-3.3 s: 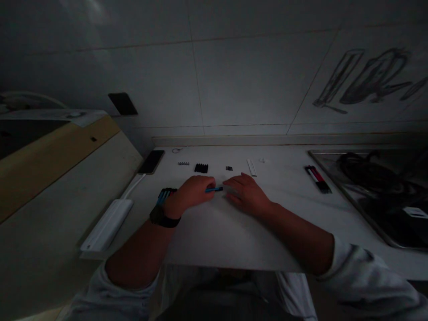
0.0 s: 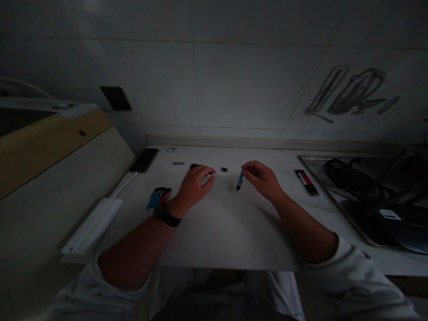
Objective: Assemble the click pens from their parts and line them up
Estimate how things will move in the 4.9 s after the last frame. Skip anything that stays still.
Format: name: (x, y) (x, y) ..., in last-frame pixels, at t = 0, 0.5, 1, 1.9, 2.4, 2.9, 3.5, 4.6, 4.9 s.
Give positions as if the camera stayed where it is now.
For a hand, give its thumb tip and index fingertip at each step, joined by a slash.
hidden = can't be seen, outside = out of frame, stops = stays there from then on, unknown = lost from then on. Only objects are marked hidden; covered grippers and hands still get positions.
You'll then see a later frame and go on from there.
blue pen barrel: (240, 179) (245, 202) stops
black pen grip: (202, 169) (202, 169) (202, 169) (205, 169) (219, 168) (232, 172) (227, 175) stops
left hand: (213, 177)/(215, 175) (180, 166)/(180, 158) (182, 169)/(184, 167) (183, 155)/(182, 157) (202, 167)/(200, 166) (221, 173)/(219, 171) (221, 177)/(219, 176) stops
right hand: (242, 173)/(242, 170) (240, 189)/(238, 190) (241, 184)/(238, 184) (210, 169)/(205, 167) (220, 172)/(219, 169) (231, 175)/(230, 172) (231, 178)/(229, 176) stops

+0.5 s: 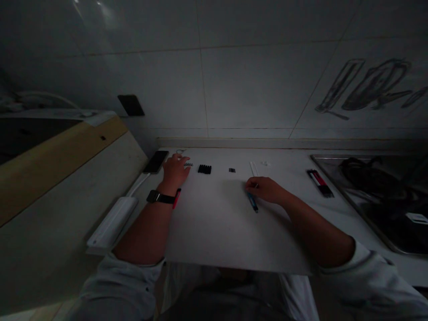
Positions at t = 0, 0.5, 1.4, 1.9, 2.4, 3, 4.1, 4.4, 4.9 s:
black pen grip: (210, 169) (210, 169) (212, 169) (227, 168) (239, 172) (235, 175) stops
left hand: (189, 167)/(189, 159) (190, 170)/(192, 168) (191, 155)/(190, 158) (210, 167)/(208, 166) (229, 173)/(226, 171) (229, 177)/(227, 176) stops
right hand: (248, 190)/(246, 190) (248, 184)/(246, 184) (218, 170)/(213, 167) (228, 172)/(226, 169) (239, 176)/(237, 172) (238, 178)/(237, 176) stops

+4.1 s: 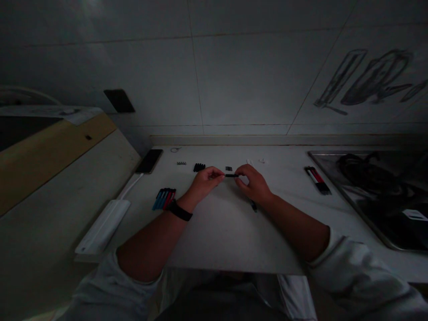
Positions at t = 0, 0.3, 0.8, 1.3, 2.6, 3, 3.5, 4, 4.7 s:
right hand: (236, 178)/(235, 176) (237, 179)/(235, 176) (236, 180)/(235, 175) (236, 180)/(234, 177) (241, 172)/(238, 173) (239, 173)/(239, 173) (237, 175)/(238, 174) (233, 178)/(233, 177) (261, 172)/(256, 170)

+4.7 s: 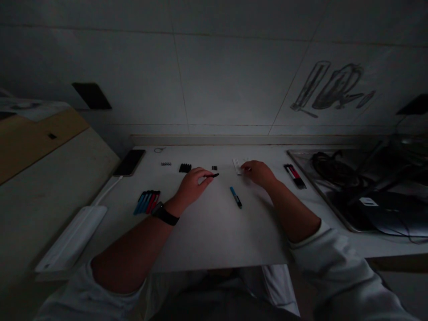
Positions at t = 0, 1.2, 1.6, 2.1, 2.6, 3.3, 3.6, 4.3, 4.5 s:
blue pen barrel: (236, 197) (236, 197) (236, 197) (236, 197) (236, 197) (227, 179) (230, 170) (230, 171) (225, 177)
black pen grip: (213, 176) (212, 177) (214, 180) (210, 176) (212, 178) (205, 170) (207, 170) (207, 173) (211, 177)
white ink refill: (238, 167) (224, 176) (223, 180) (226, 172) (223, 177) (218, 164) (220, 164) (218, 172) hidden
left hand: (212, 178)/(214, 176) (212, 180)/(212, 177) (213, 182)/(213, 180) (211, 179)/(211, 177) (212, 180)/(212, 178) (206, 173)/(205, 170) (207, 173)/(206, 171) (206, 176)/(207, 173) (210, 178)/(211, 177)
right hand: (246, 171)/(241, 168) (229, 177)/(226, 178) (227, 179)/(223, 180) (230, 173)/(227, 172) (226, 173)/(226, 175) (227, 175)/(229, 179) (229, 169)/(230, 169) (229, 173)/(227, 171) (226, 177)/(223, 176)

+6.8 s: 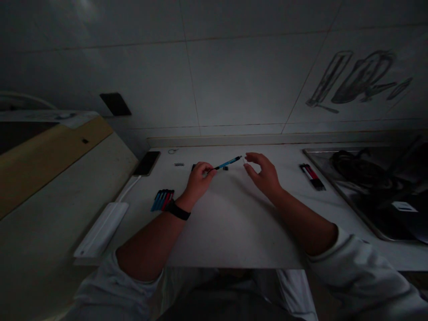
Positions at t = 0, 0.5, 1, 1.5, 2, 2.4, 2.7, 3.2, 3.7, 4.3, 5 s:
blue pen barrel: (231, 161) (232, 164) (235, 173) (233, 174) (234, 174) (234, 174) (235, 170) (239, 168) (258, 161) (262, 161) (305, 150)
silver pen tip: hidden hidden hidden (213, 179) hidden hidden hidden (222, 180) (253, 182) (257, 181) (294, 170)
black pen grip: (217, 168) (218, 170) (223, 175) (220, 177) (223, 176) (223, 176) (223, 173) (227, 176) (255, 175) (260, 173) (299, 163)
left hand: (214, 171)/(213, 172) (215, 173)/(213, 173) (220, 177)/(219, 177) (222, 178)/(220, 175) (221, 176)/(220, 175) (221, 174)/(221, 178) (219, 173)/(219, 176) (227, 181)/(227, 178) (226, 183)/(228, 177) (227, 184)/(228, 181) (225, 186)/(227, 181)
right hand: (245, 165)/(244, 155) (245, 166)/(243, 160) (238, 175)/(236, 172) (237, 175)/(236, 173) (238, 175)/(236, 172) (237, 175)/(236, 173) (239, 171)/(240, 168) (243, 165)/(244, 164) (258, 153)/(261, 148) (262, 150)/(264, 147) (308, 141)/(311, 136)

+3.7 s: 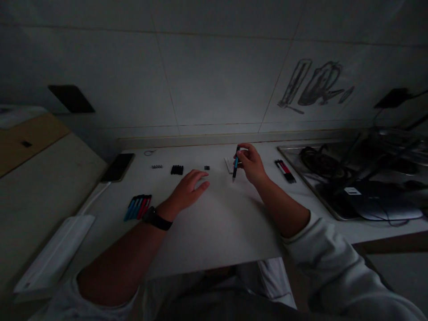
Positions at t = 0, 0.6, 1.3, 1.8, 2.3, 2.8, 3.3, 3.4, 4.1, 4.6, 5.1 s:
blue pen barrel: (237, 160) (241, 159) (278, 148) (280, 162) (278, 170) stops
silver pen tip: (233, 180) (238, 179) (270, 166) hidden hidden hidden hidden hidden hidden hidden hidden
black pen grip: (235, 173) (239, 171) (273, 160) (281, 172) (283, 179) stops
red pen barrel: (146, 206) (146, 206) (146, 206) (146, 206) (146, 206) (146, 206) (146, 206) (146, 206) (146, 206) (167, 200) (200, 194)
left hand: (208, 183)/(209, 177) (208, 185)/(209, 181) (207, 186)/(209, 181) (206, 187)/(208, 181) (206, 187)/(208, 181) (206, 187)/(208, 182) (205, 185)/(208, 180) (205, 184)/(208, 180) (149, 197)/(151, 188) (167, 195)/(157, 196) (198, 198)/(197, 197)
right hand: (237, 152)/(239, 147) (240, 149)/(242, 145) (280, 139)/(283, 134) (277, 155)/(277, 149) (275, 165)/(272, 160) (275, 165)/(273, 162) (268, 151)/(266, 145) (263, 152)/(260, 144) (222, 189)/(215, 188) (222, 190)/(215, 189) (215, 192)/(209, 186)

